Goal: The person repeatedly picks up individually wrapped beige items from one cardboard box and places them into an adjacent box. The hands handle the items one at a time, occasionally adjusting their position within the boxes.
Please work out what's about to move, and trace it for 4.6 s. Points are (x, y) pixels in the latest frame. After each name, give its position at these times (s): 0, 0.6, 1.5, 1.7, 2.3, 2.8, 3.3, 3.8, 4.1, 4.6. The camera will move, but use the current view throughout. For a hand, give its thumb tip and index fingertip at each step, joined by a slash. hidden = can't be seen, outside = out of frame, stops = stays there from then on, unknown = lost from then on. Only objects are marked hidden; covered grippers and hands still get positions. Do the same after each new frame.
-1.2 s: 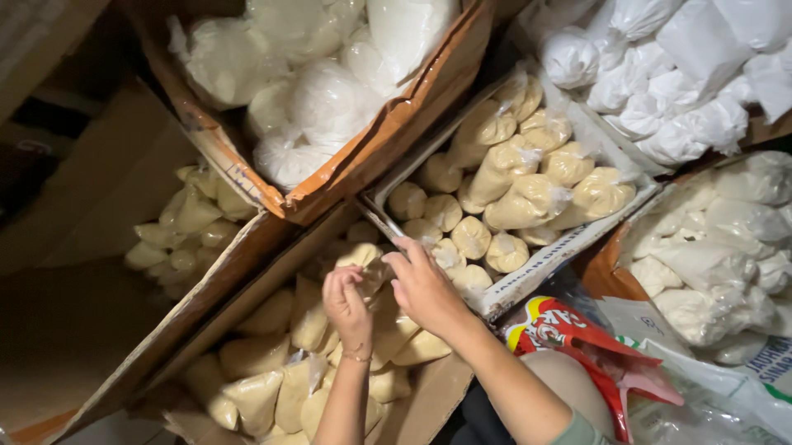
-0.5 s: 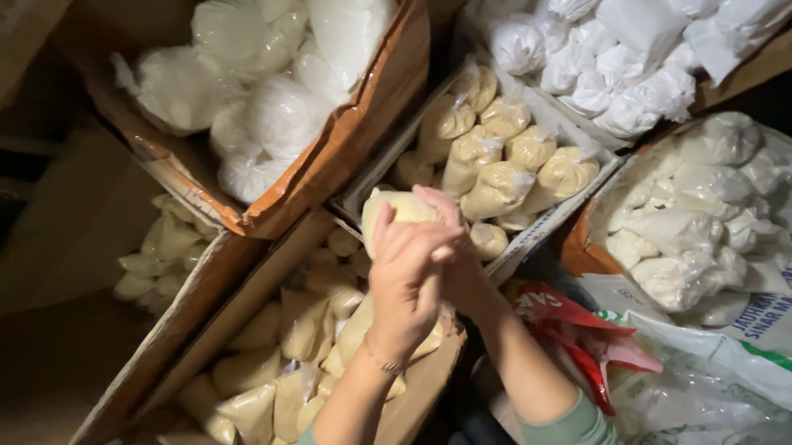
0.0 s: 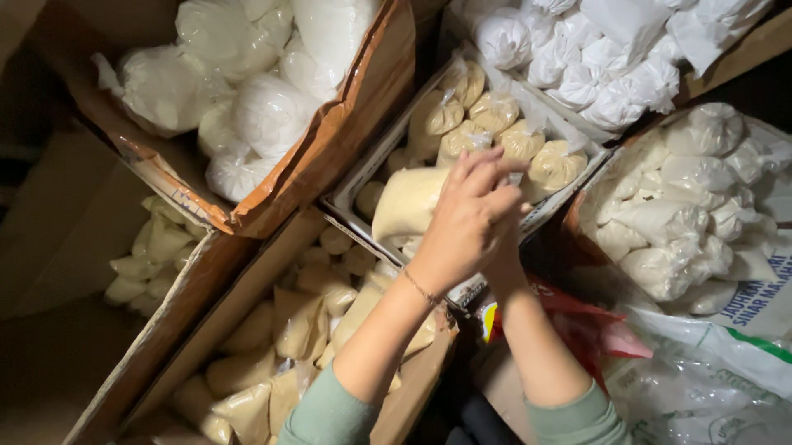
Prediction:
plastic bag of beige sugar: (415, 204) (487, 209) (496, 217) (498, 215) (517, 206) (517, 207) (514, 207) (512, 206) (508, 208) (516, 204)
brown cardboard box of beige bags: (291, 346) (291, 346) (291, 346) (291, 346) (291, 346) (291, 346) (291, 346) (291, 346) (291, 346) (308, 356)
left hand: (519, 212)/(519, 197) (406, 223)/(389, 218) (399, 229)/(395, 230) (481, 242)/(474, 239) (515, 234)/(511, 225) (514, 239)/(506, 229) (517, 240)/(490, 215) (514, 243)/(490, 218) (428, 280)/(441, 244) (252, 313)/(244, 288)
right hand: (486, 193)/(473, 170) (514, 198)/(536, 182) (518, 193)/(518, 185) (518, 200)/(524, 187) (532, 201)/(545, 187) (528, 207)/(549, 187) (520, 223)/(526, 211) (517, 213)/(525, 200) (512, 211)/(527, 190) (399, 256)/(404, 239)

